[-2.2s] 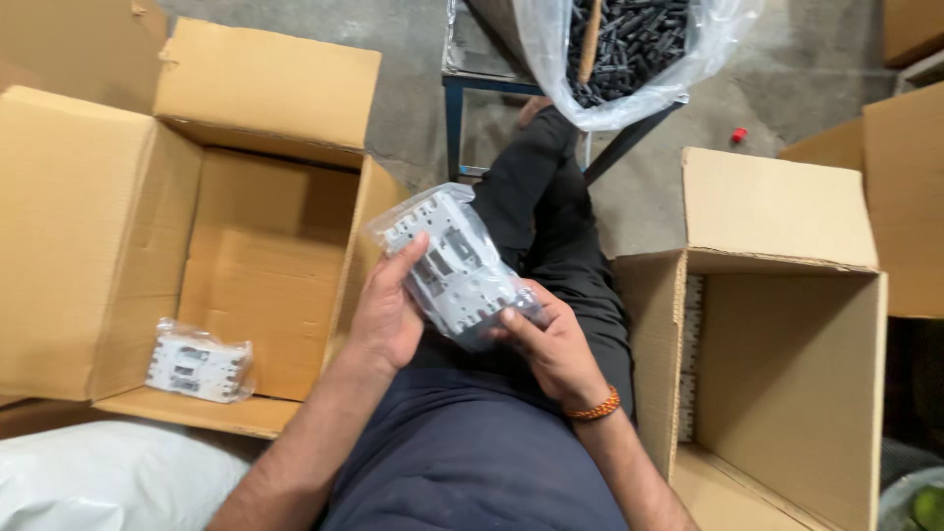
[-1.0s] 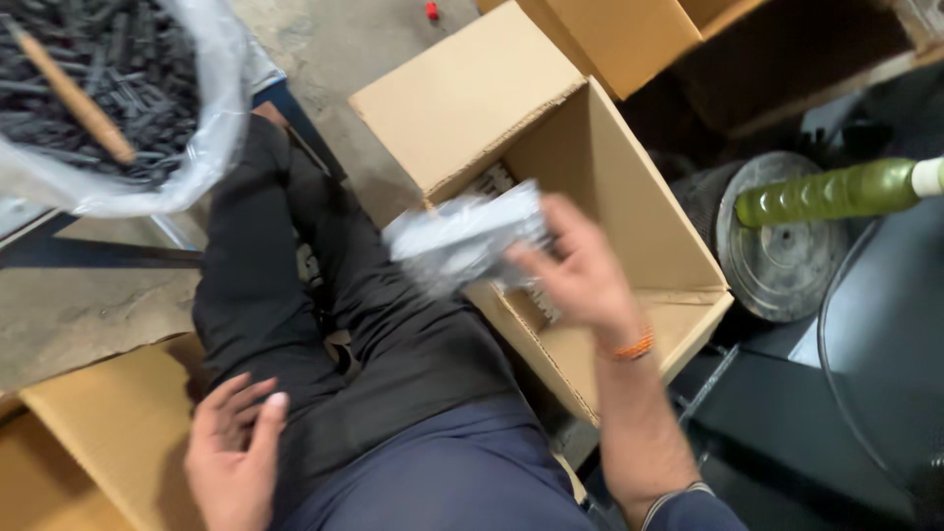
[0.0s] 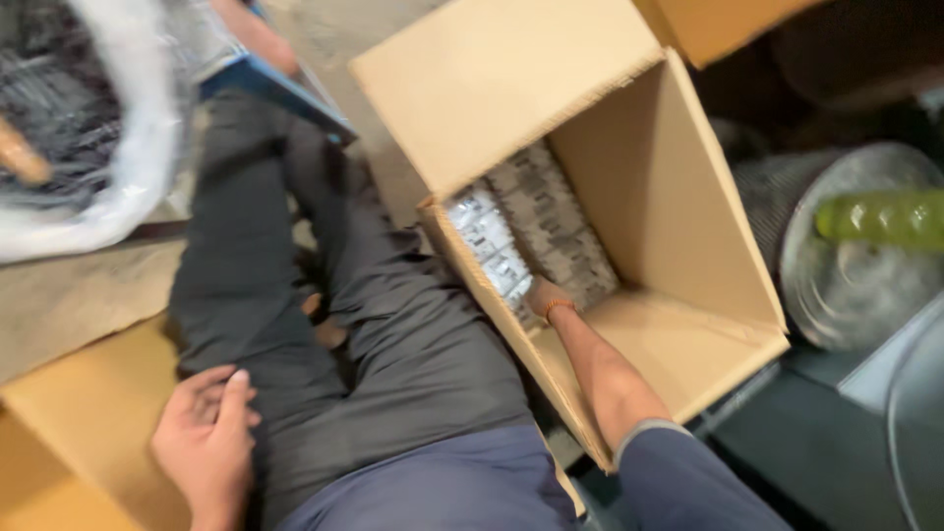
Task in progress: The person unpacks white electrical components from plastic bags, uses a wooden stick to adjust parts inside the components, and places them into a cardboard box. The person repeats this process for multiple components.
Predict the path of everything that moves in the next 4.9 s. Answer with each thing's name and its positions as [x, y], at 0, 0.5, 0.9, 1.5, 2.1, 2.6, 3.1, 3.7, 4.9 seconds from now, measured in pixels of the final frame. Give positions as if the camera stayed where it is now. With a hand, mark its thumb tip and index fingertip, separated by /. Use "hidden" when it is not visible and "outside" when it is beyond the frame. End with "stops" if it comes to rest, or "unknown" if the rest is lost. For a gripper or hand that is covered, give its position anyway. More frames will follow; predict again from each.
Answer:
left hand: [239, 378]/[229, 371] [183, 428]/[177, 416] outside outside outside outside/[126, 497] [121, 526]/[138, 493] [99, 509]/[150, 480] outside/[84, 521]
right hand: [523, 289]/[530, 280] [451, 202]/[460, 189] unknown

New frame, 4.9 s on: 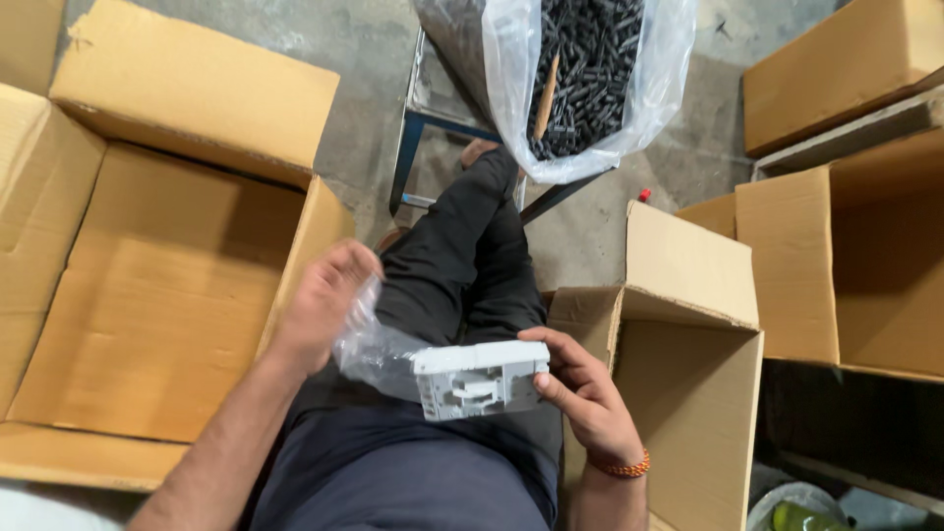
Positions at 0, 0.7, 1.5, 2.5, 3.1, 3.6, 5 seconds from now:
white electrical component: [479, 379] [455, 330] [443, 310] [454, 317] [452, 310] [442, 307] [448, 315]
small clear plastic bag: [375, 351] [440, 405] [444, 386] [453, 388] [450, 384] [443, 380] [450, 388]
wooden stick: [547, 99] [547, 99] [547, 99] [547, 99] [547, 99] [563, 81] [522, 330]
small black plastic pin: hidden [587, 124] [500, 291] [473, 335] [464, 329] [458, 325] [467, 334]
left hand: [378, 274]/[385, 277] [442, 358]/[469, 326] [438, 327]/[468, 306] [452, 349]/[472, 316] [448, 340]/[474, 307] [437, 328]/[462, 304] [447, 343]/[471, 311]
right hand: [534, 376]/[523, 334] [575, 131]/[575, 114] [522, 296]/[516, 280] [486, 337]/[488, 328] [546, 212]/[541, 220] [567, 118]/[573, 116] [528, 334]/[541, 315]

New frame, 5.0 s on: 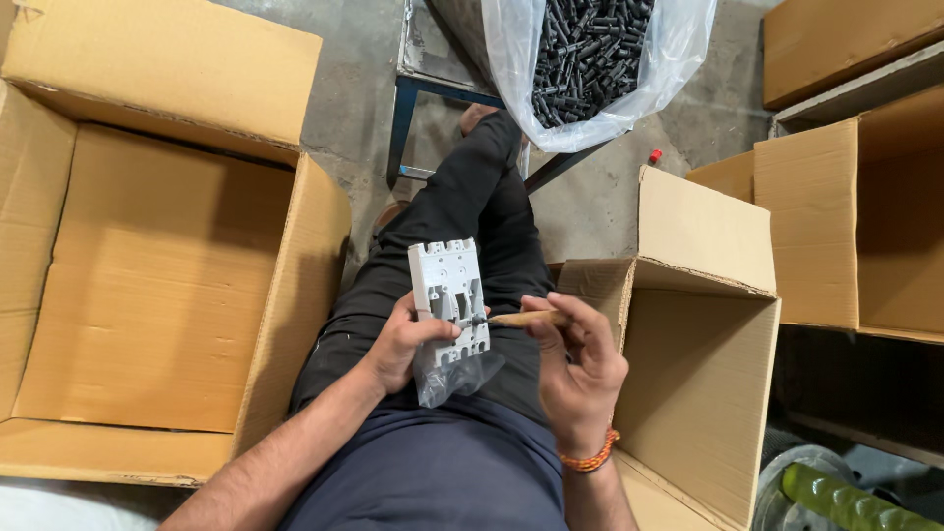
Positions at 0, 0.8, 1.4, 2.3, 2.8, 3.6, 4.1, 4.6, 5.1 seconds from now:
white electrical component: [450, 302] [455, 302] [456, 293] [490, 279] hidden hidden hidden hidden hidden
small clear plastic bag: [454, 378] [458, 377] [465, 372] hidden hidden [370, 258] [408, 236] [402, 245] [419, 267]
wooden stick: [527, 319] [534, 323] [549, 313] [584, 45] stops
left hand: [449, 332]/[473, 297] [450, 330]/[479, 298] [455, 324]/[479, 288] [451, 311]/[469, 284] unknown
right hand: [533, 324]/[546, 304] [538, 322]/[551, 309] [562, 304]/[576, 300] [496, 294]/[486, 249] [460, 175]/[466, 147] [430, 143]/[444, 116] [426, 149]/[440, 122] [426, 140]/[441, 113] [432, 142]/[448, 116]

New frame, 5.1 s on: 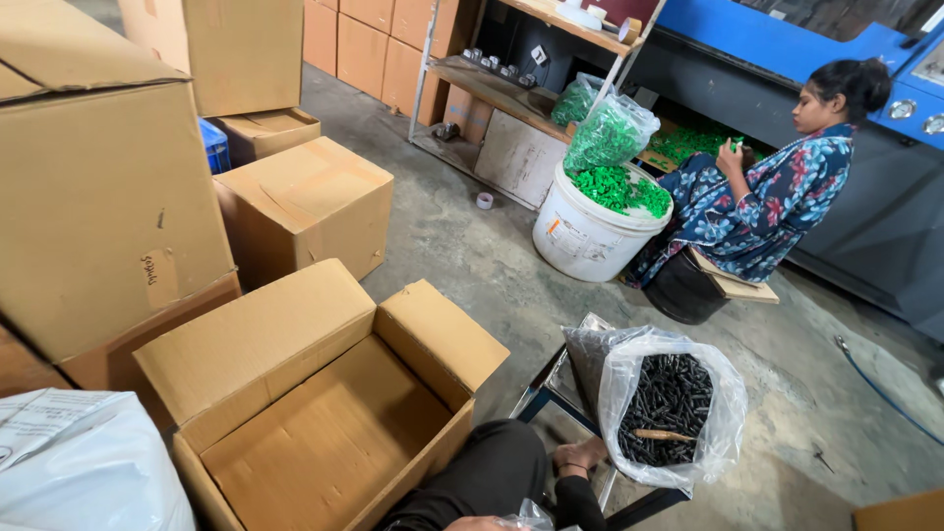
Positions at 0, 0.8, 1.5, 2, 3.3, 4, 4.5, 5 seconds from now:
small clear plastic bag: [528, 518] outside outside outside outside outside outside outside
left hand: [527, 513]/[535, 522] [526, 501]/[522, 475] outside outside outside outside/[634, 525] [646, 518]/[647, 507] [624, 519]/[621, 508]
right hand: [555, 440]/[569, 429] outside outside outside outside outside outside outside

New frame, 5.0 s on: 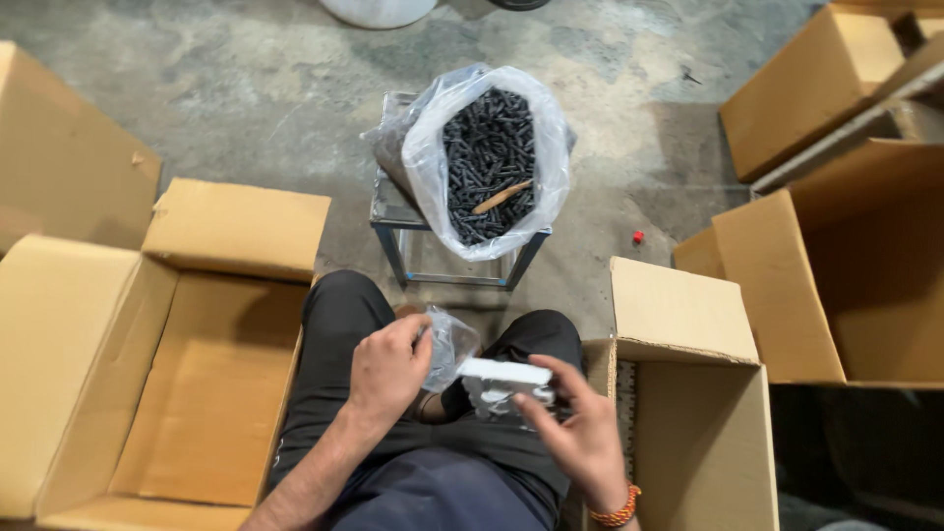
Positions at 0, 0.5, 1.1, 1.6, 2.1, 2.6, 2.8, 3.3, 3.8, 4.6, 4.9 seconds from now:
white electrical component: [506, 386] [459, 371] [466, 363] [442, 353] [438, 353] [452, 345] [463, 359] [443, 364] [437, 391] [609, 488] [595, 502]
small clear plastic bag: [448, 348] [421, 330] [404, 311] [452, 341] [444, 349] [452, 331] [467, 336] [443, 362] [438, 389] [610, 487] [595, 502]
left hand: [429, 332]/[428, 320] [419, 321]/[419, 319] [441, 339]/[434, 342] [445, 335]/[444, 338] [419, 332]/[416, 333] [451, 330]/[447, 334] [451, 339]/[449, 338] [444, 378]/[442, 357] [422, 393]/[421, 341] [356, 328]/[340, 321] [361, 337]/[348, 334]
right hand: [520, 398]/[535, 354] [477, 412]/[479, 367] [476, 375]/[490, 343] [489, 363]/[516, 321] [479, 359]/[478, 337] [478, 379]/[491, 323] [481, 351]/[475, 341] [457, 350]/[457, 342] [467, 401]/[475, 371] [631, 489]/[641, 487] [614, 486]/[615, 484]

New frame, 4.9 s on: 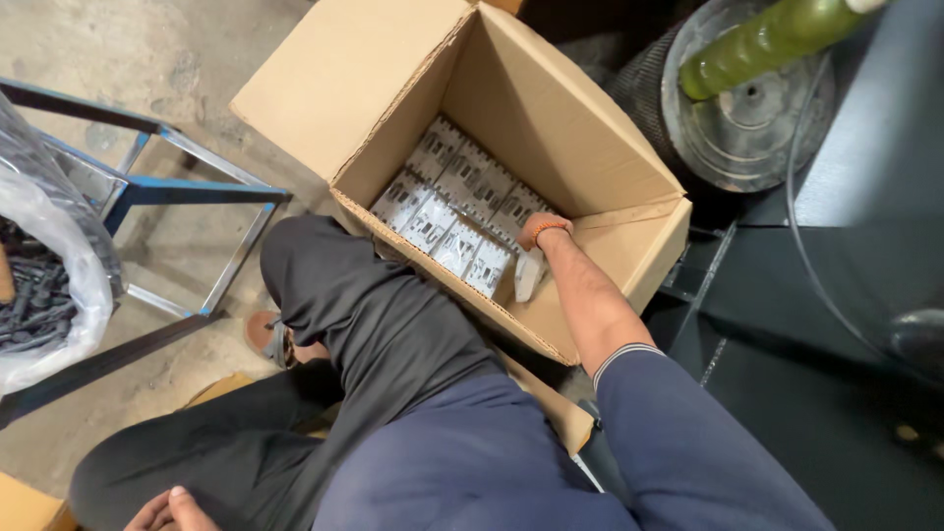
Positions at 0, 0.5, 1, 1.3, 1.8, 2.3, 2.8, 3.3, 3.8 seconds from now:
white electrical component: [529, 270] [509, 273] [498, 262] [489, 244] [481, 265] [483, 272] hidden hidden hidden
small clear plastic bag: [529, 270] [509, 273] [498, 262] [489, 244] [481, 265] [483, 272] hidden hidden hidden
left hand: [171, 475]/[161, 485] [187, 488]/[182, 503] [205, 489]/[201, 498] [208, 486]/[205, 495] [195, 493]/[194, 502] [203, 480]/[196, 488] [155, 501]/[157, 506] outside outside
right hand: [529, 245]/[531, 239] [509, 279]/[521, 263] [513, 249]/[515, 245] [489, 241]/[498, 230] [442, 268]/[439, 225] [429, 285]/[433, 270] [407, 276]/[409, 248] [399, 306]/[392, 280] [362, 304]/[370, 281]

